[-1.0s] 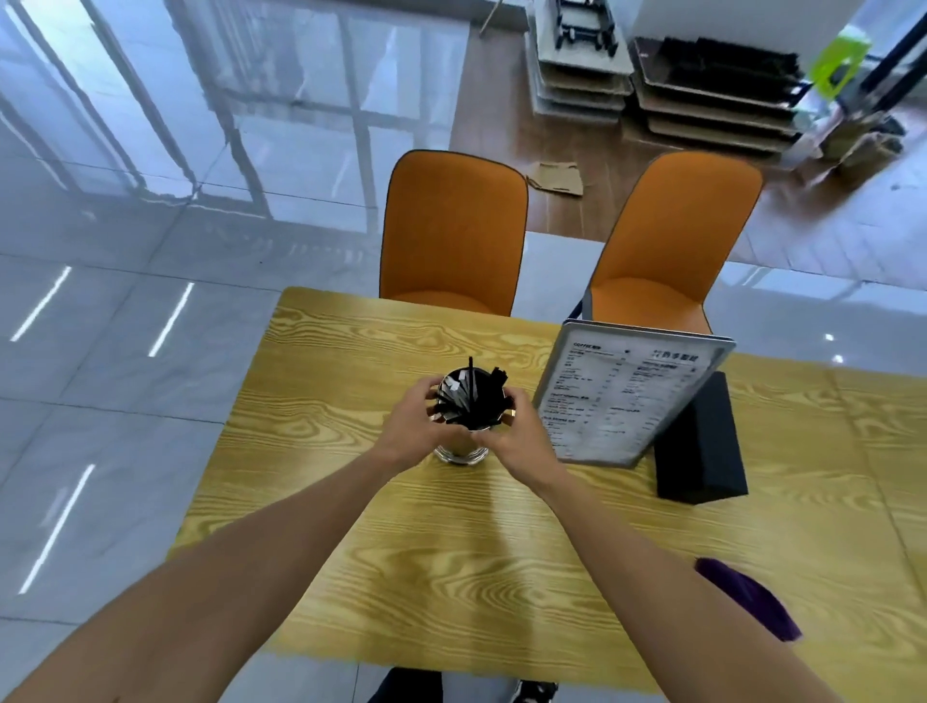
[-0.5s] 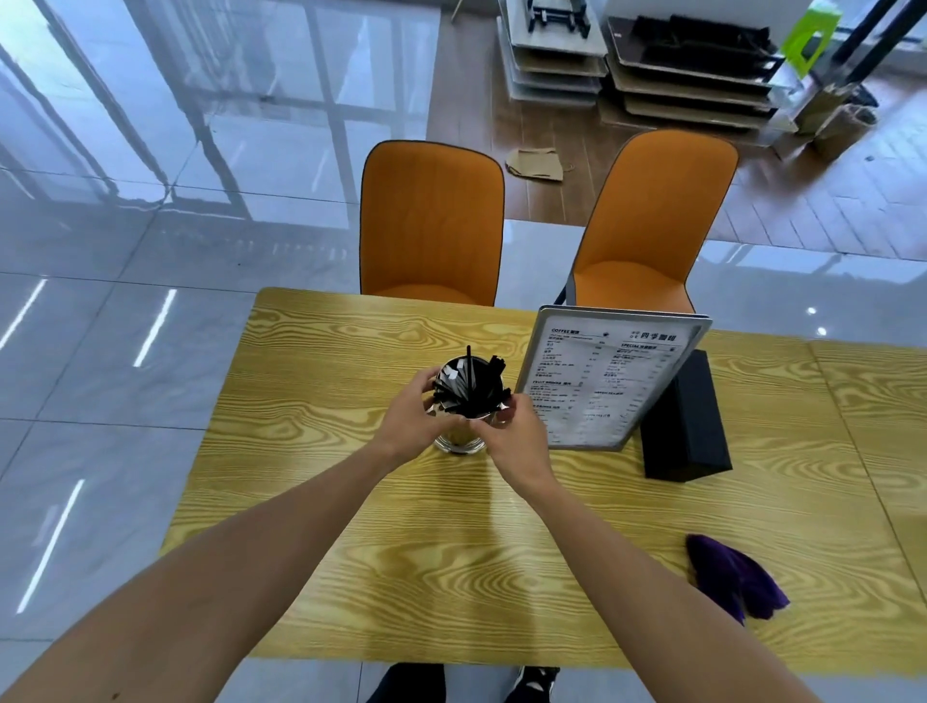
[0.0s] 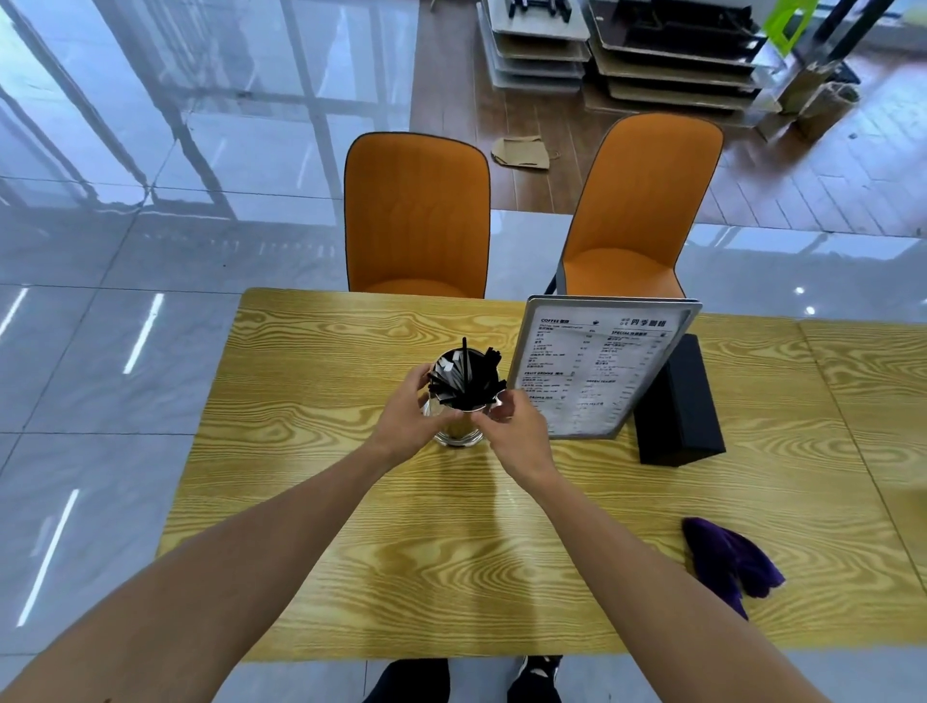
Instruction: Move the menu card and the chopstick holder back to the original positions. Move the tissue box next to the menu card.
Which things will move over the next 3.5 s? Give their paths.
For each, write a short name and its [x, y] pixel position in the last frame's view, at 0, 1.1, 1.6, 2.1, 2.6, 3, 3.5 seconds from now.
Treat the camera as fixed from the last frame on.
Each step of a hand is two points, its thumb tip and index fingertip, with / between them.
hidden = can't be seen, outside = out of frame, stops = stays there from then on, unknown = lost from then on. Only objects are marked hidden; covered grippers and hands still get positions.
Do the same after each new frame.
black tissue box: [679, 403] [703, 399] [719, 394] [733, 404] [710, 410] stops
left hand: [465, 416]/[441, 369] [668, 421]/[637, 417] [691, 429]/[667, 420] [669, 423]/[635, 417] [637, 438]/[618, 433] [635, 439]/[619, 435] [639, 447]/[619, 435]
right hand: [470, 412]/[491, 401] [698, 392]/[717, 368] [699, 404]/[703, 394] [721, 444]/[707, 414] [712, 448]/[686, 426] [716, 448]/[685, 426] [718, 452]/[688, 429]

